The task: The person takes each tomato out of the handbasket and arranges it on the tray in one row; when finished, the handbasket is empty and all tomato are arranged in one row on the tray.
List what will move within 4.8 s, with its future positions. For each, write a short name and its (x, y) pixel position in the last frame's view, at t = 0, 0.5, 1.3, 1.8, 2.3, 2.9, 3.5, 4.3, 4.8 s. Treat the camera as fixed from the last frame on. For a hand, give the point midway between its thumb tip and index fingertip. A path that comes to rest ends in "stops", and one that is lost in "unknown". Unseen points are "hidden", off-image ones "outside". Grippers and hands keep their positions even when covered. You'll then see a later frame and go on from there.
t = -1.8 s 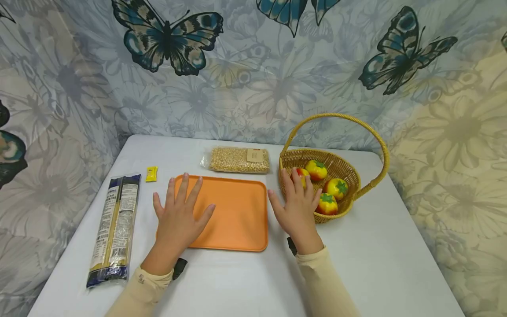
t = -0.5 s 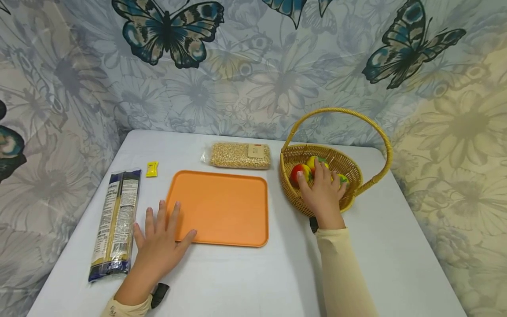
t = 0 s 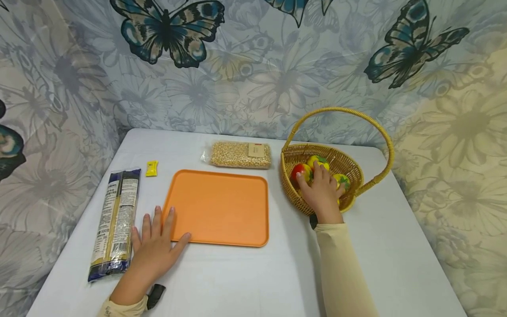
yellow-red tomato: (301, 174) (301, 174) (298, 175) (296, 175) (298, 176) (305, 170) (288, 168) (260, 186) (252, 196)
right hand: (314, 167) (312, 169) (303, 171) (301, 171) (305, 170) (311, 166) (293, 165) (263, 185) (255, 197)

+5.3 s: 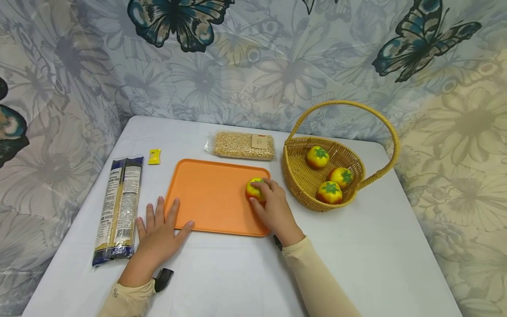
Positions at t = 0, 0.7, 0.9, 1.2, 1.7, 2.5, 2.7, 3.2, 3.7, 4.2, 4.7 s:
yellow-red tomato: (330, 193) (330, 193) (330, 193) (330, 193) (330, 193) (329, 190) (329, 190) (324, 186) (325, 185) (310, 170) (266, 162)
right hand: (258, 193) (265, 187) (271, 183) (284, 174) (307, 164) (331, 184) (330, 185) (323, 181) (323, 177) (307, 162) (268, 153)

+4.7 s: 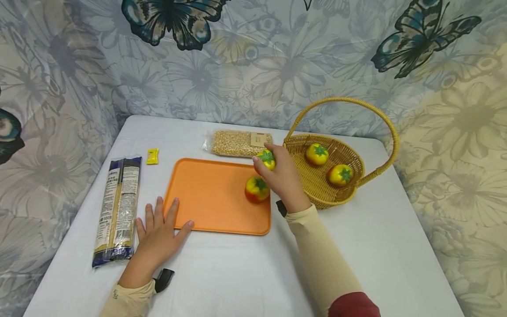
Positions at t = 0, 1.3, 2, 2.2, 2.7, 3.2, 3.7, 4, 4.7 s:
yellow-red tomato: (265, 161) (228, 185) stops
right hand: (267, 151) (225, 182) (243, 165) (263, 155) (312, 136) (332, 133) (326, 142) (322, 147) (320, 142)

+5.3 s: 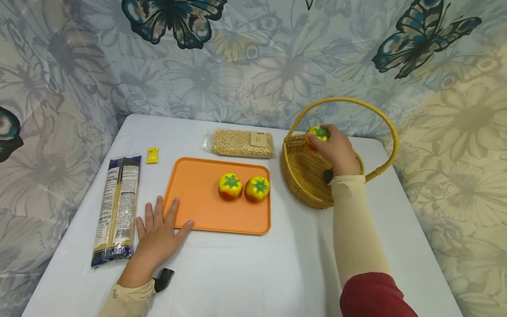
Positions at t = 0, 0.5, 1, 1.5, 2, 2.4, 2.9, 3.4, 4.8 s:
yellow-red tomato: (317, 137) (295, 135) (250, 146) (221, 159) (206, 172) (202, 179) stops
right hand: (323, 129) (299, 126) (253, 139) (222, 154) (207, 167) (202, 175) (201, 181) (205, 175) (296, 145)

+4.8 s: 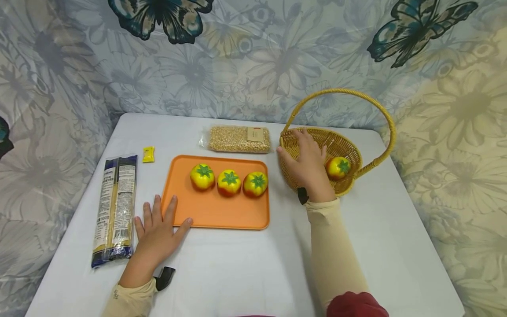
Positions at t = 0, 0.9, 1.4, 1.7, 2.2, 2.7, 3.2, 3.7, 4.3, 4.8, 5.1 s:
yellow-red tomato: (338, 168) (334, 167) (331, 167) (326, 164) (321, 162) (316, 150) (276, 151) (208, 160) (177, 165) (175, 170) (176, 170)
right hand: (293, 139) (337, 147) (335, 159) (325, 159) (318, 158) (313, 147) (272, 148) (203, 158) (174, 168) (173, 175) (171, 172)

